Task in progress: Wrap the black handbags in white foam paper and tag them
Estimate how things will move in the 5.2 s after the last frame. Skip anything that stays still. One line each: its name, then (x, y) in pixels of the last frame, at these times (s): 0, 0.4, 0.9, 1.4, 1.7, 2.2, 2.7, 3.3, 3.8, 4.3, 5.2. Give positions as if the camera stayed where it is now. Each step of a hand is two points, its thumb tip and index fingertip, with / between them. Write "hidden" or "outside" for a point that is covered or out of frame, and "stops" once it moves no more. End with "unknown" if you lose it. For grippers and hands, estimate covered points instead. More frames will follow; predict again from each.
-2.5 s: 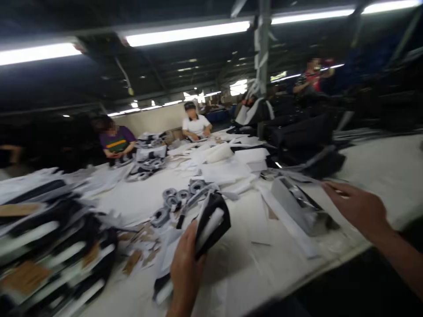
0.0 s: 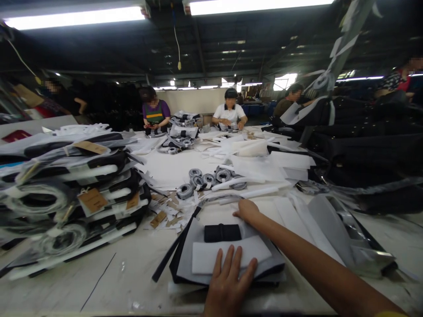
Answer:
translucent white paper strip: (242, 220) (243, 217) (245, 212) (243, 208) (254, 242) (249, 235) (241, 216) (240, 210) (242, 213) (249, 234) (258, 247)
left hand: (248, 275)/(257, 261) (248, 274)/(256, 260) (247, 275)/(256, 260) (249, 275)/(256, 259) (249, 276)/(255, 260) (250, 275)/(255, 260) (250, 270)/(254, 258) (251, 267)/(255, 256) (249, 268)/(255, 257) (248, 277)/(256, 259) (248, 277)/(259, 261)
right hand: (234, 211)/(236, 207) (235, 209)/(238, 210) (240, 212)/(238, 200) (239, 191)/(238, 195) (258, 250)/(243, 236) (245, 227)/(239, 210) (237, 209)/(238, 211) (232, 199)/(236, 201) (239, 202)/(240, 205) (258, 244)/(252, 244) (270, 276)/(259, 268)

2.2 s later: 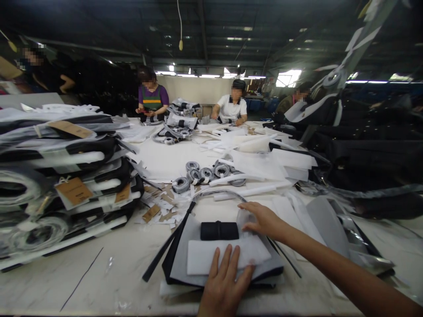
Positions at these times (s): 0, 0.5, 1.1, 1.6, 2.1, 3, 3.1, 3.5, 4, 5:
translucent white paper strip: (249, 236) (242, 216) (240, 208) (243, 213) (250, 235) (258, 249) (259, 250) (262, 253) (258, 249) (258, 250)
left hand: (248, 277)/(254, 262) (248, 272)/(253, 260) (249, 268)/(255, 258) (247, 270)/(254, 259) (246, 280)/(256, 262) (246, 279)/(258, 263) (250, 285)/(260, 267) (253, 290)/(264, 274) (253, 289)/(267, 276) (249, 285)/(265, 278)
right hand: (244, 226)/(238, 208) (236, 206)/(237, 208) (231, 195)/(235, 197) (239, 199)/(239, 202) (258, 245)/(252, 245) (272, 282)/(259, 271) (275, 285)/(260, 274) (285, 297)/(268, 283) (297, 305)/(278, 287) outside

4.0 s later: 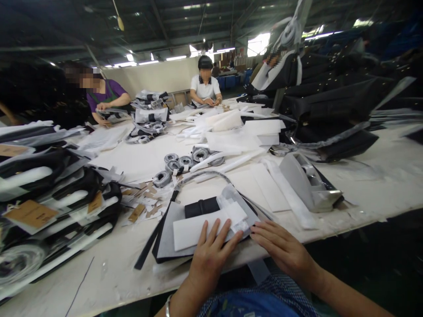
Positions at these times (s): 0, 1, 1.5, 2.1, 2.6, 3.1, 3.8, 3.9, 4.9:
left hand: (233, 247)/(243, 233) (231, 245)/(242, 235) (235, 238)/(240, 235) (235, 242)/(239, 232) (233, 243)/(237, 235) (227, 241)/(234, 229) stops
right hand: (270, 247)/(251, 239) (273, 284)/(255, 276) unknown

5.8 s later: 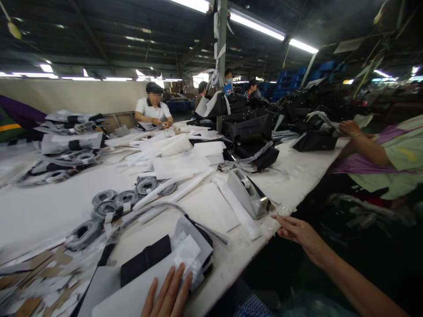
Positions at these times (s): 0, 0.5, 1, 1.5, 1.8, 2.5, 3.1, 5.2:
black handbag with white foam padding: hidden hidden (146, 288) (147, 286) (146, 288) (154, 281) (153, 281) hidden
translucent white paper strip: hidden hidden (187, 254) (182, 258) (188, 265) (189, 260) (186, 258) hidden
piece of clear tape: (275, 211) (272, 211) (242, 232) (190, 267) (189, 259) (190, 261) (185, 256) hidden

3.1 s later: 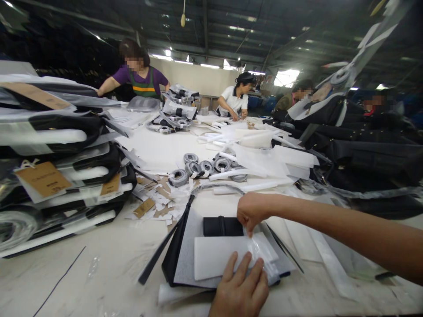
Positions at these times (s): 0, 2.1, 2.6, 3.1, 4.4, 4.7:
black handbag with white foam padding: (226, 248) hidden hidden (231, 257) (222, 242) (237, 244)
translucent white paper strip: (261, 253) hidden hidden (261, 242) hidden (258, 220)

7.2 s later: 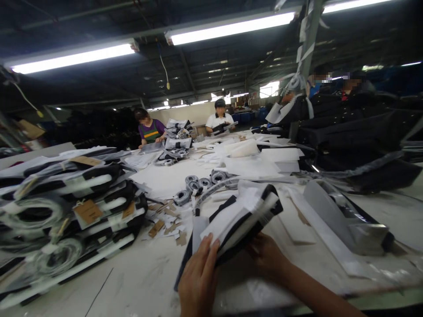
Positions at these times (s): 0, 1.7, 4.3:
black handbag with white foam padding: (231, 225) (248, 250) (249, 251)
translucent white paper strip: (251, 195) hidden (278, 226)
translucent white paper strip: (254, 286) (234, 246) (224, 239)
left hand: (208, 260)/(216, 241) (243, 280)/(249, 274) (246, 280)/(253, 272)
right hand: (243, 246)/(234, 246) (237, 218)/(237, 226) (219, 224)/(221, 227)

